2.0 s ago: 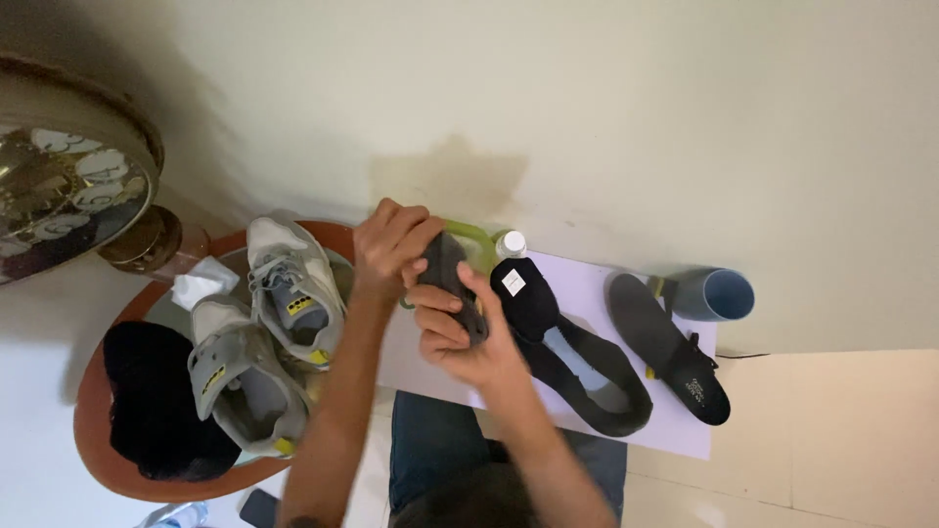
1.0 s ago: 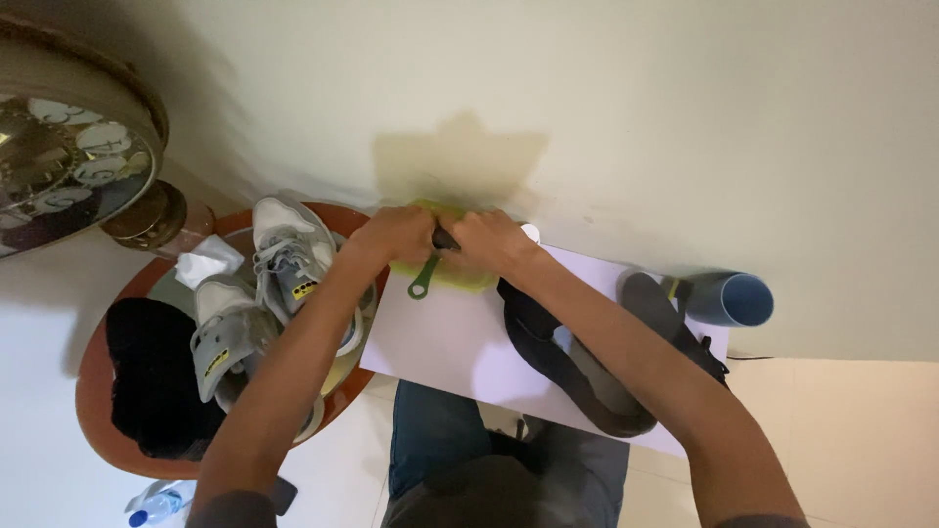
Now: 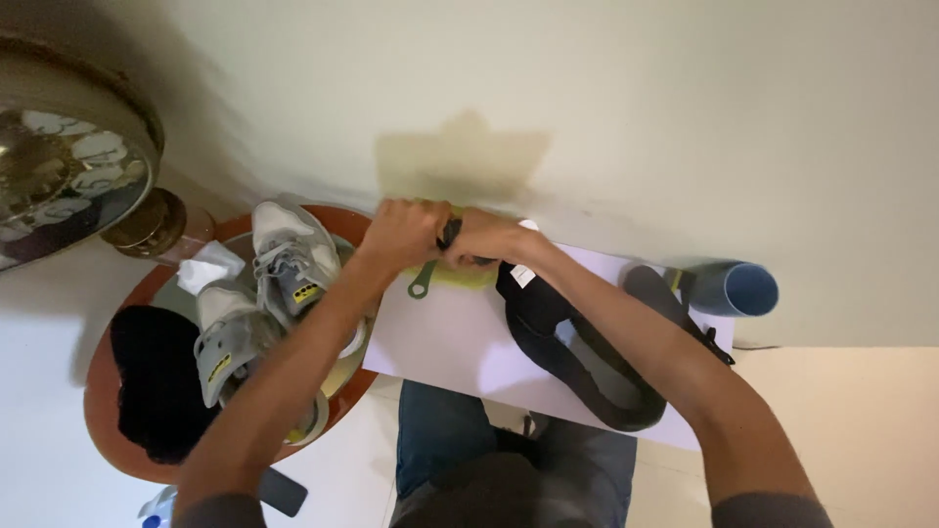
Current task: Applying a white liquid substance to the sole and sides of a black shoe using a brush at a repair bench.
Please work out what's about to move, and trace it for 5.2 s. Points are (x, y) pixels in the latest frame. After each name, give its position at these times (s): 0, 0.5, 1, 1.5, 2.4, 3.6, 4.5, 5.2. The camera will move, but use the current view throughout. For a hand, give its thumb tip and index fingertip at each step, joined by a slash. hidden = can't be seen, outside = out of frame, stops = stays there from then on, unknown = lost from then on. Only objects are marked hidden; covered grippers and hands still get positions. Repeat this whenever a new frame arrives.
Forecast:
grey and yellow cloth: (449, 233) (438, 218) (440, 213) (437, 220) (439, 222) (437, 218) (440, 222) (431, 218)
left hand: (439, 241)/(431, 229) (437, 232)/(420, 233) (440, 226)/(428, 234) (440, 234)/(429, 238) (425, 234)/(436, 197) (444, 233)/(434, 244) (454, 244)/(446, 244) (431, 229)/(433, 221)
right hand: (447, 261)/(455, 255) (445, 235)/(444, 219) (447, 227)/(444, 196) (450, 232)/(443, 194) (432, 244)/(455, 237) (456, 232)/(461, 213) (456, 232)/(453, 203) (458, 228)/(445, 203)

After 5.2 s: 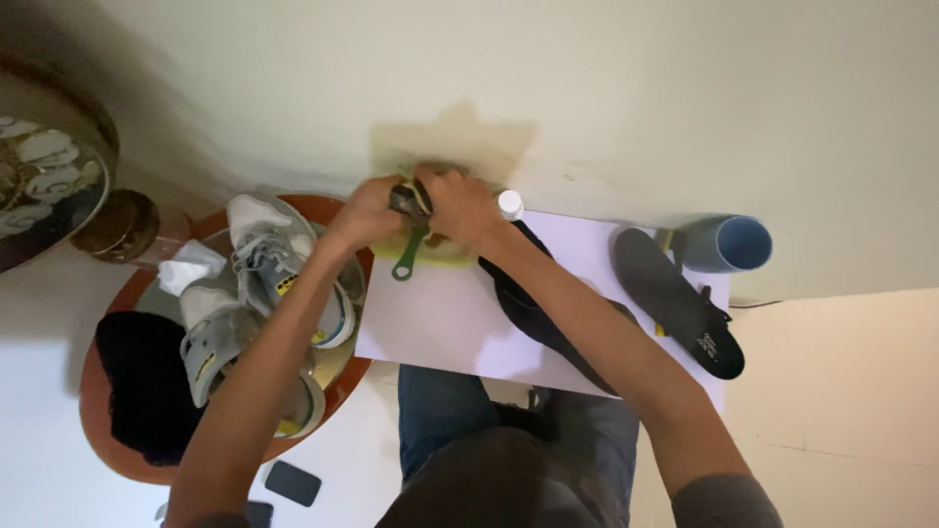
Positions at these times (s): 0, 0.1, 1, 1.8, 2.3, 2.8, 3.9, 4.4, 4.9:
grey and yellow cloth: (409, 199) (407, 197) (406, 188) (420, 182) (428, 174) (439, 174) (517, 306) (503, 329) (537, 315)
left hand: (410, 211)/(411, 202) (406, 210)/(407, 181) (378, 166)/(385, 158) (369, 172)/(357, 158) (374, 203)/(378, 185) (466, 215)/(462, 195) (545, 304)/(547, 283) (584, 320)/(563, 281) (516, 298)/(519, 258)
right hand: (438, 208)/(422, 182) (438, 209)/(427, 190) (433, 180)/(410, 175) (452, 144)/(420, 161) (480, 138)/(452, 119) (458, 158)/(440, 122) (544, 315)/(533, 277) (560, 304)/(583, 255) (519, 323)/(518, 266)

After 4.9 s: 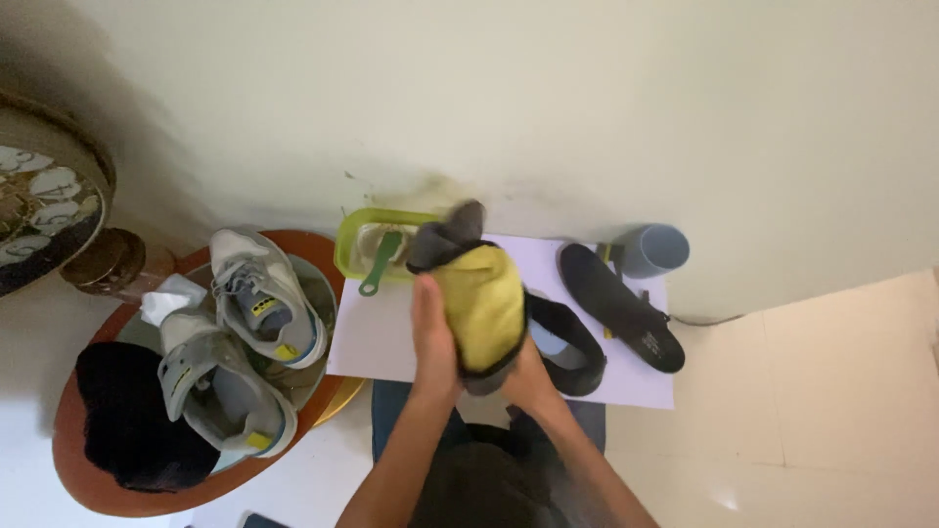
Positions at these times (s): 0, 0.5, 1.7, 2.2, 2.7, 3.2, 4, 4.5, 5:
grey and yellow cloth: (472, 298) (517, 296) (452, 299) (416, 320) (410, 330) stops
black shoe: (558, 340) (558, 340) (558, 340) (529, 311) (543, 333) (541, 345) (532, 348) (534, 349) (541, 353)
green-handled brush: (380, 261) (380, 261) (380, 261) (380, 261) (380, 261) (381, 252) (357, 250) (361, 251) (366, 253)
left hand: (444, 274)/(452, 248) (496, 294)/(496, 270) (445, 299)/(434, 276) (440, 341)/(432, 314) (378, 278)/(355, 262) (378, 279)/(367, 254) (352, 272)/(351, 260) (356, 272)/(349, 245) (472, 286)/(484, 276)
right hand: (457, 306)/(452, 255) (502, 308)/(495, 272) (543, 323)/(525, 298) (547, 365)/(557, 357) (589, 337)/(578, 327) (589, 345)/(584, 358) (567, 339)/(572, 354) (573, 326)/(573, 342) (617, 283)/(620, 283)

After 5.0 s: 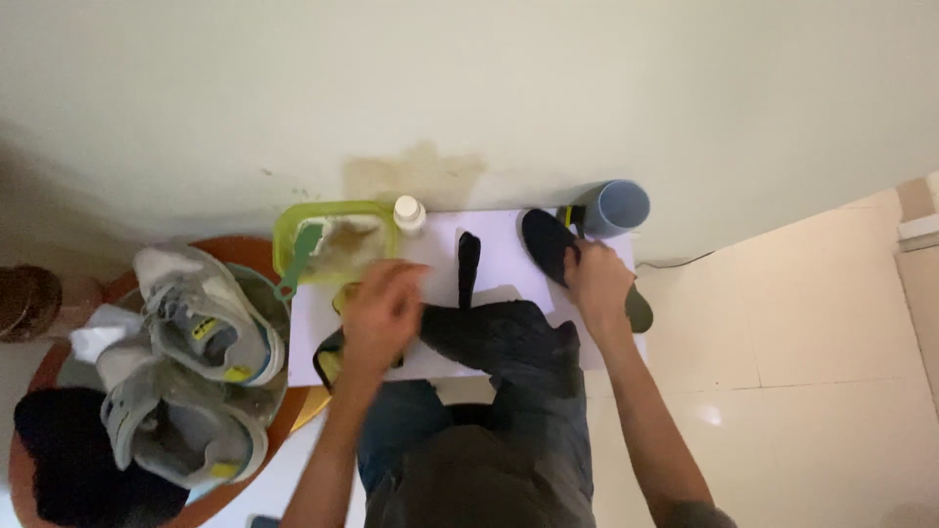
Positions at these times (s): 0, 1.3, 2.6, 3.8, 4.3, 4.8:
black shoe: (502, 340) (502, 340) (502, 340) (459, 318) stops
black insole: (575, 264) (600, 248) (582, 268) (573, 275) stops
small dark brush: (578, 221) (576, 254) (335, 258) (366, 323) hidden hidden
left hand: (414, 283)/(425, 271) (569, 278)/(565, 290) (317, 287)/(328, 285) (362, 310)/(357, 338) (395, 309)/(383, 326) (412, 317)/(406, 323)
right hand: (575, 253)/(578, 252) (609, 294)/(615, 251) (574, 297)/(596, 249) (494, 280)/(510, 311) stops

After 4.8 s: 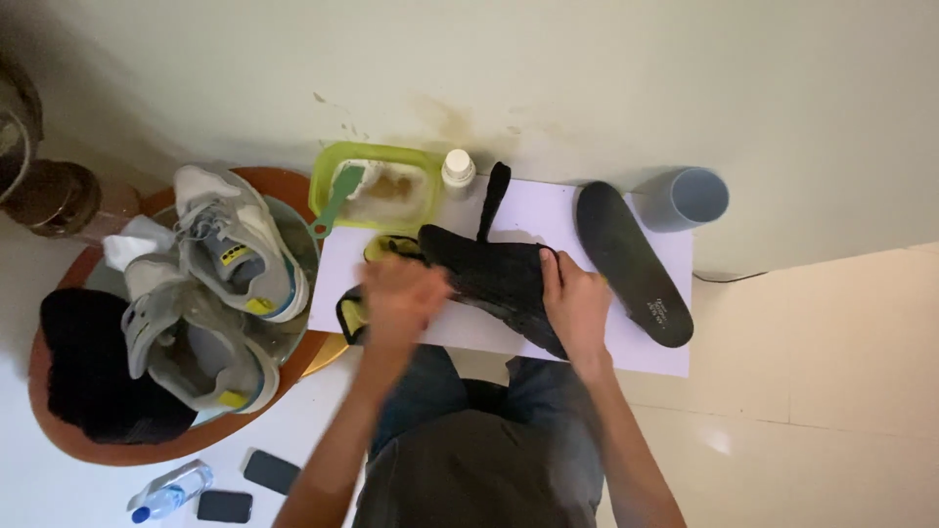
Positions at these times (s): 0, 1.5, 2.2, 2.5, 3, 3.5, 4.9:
small dark brush: hidden hidden (393, 242) (400, 254) hidden hidden (506, 333)
left hand: (447, 277)/(439, 282) (428, 260)/(414, 283) (370, 244)/(370, 270) (374, 240)/(374, 272) (441, 275)/(428, 304) (419, 269)/(403, 295) (484, 315)/(467, 339)
right hand: (545, 249)/(557, 284) (541, 251)/(552, 284) (549, 256)/(560, 285) (551, 256)/(562, 282) (548, 260)/(557, 287) (547, 262)/(559, 289) (572, 259)/(568, 297)

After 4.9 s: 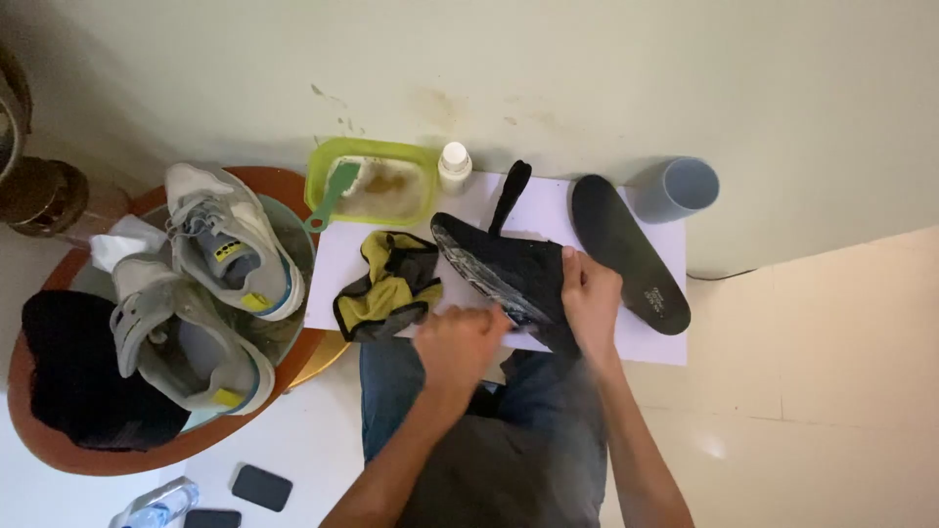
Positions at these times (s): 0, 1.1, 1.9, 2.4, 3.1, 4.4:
small dark brush: (509, 326) hidden hidden hidden hidden (452, 298)
left hand: (487, 309)/(470, 333) (474, 309)/(459, 337) (471, 311)/(460, 347) (471, 329)/(457, 357) (484, 333)/(468, 369) (434, 295)/(421, 327)
right hand: (574, 250)/(570, 288) (570, 266)/(582, 320) (564, 266)/(578, 315) stops

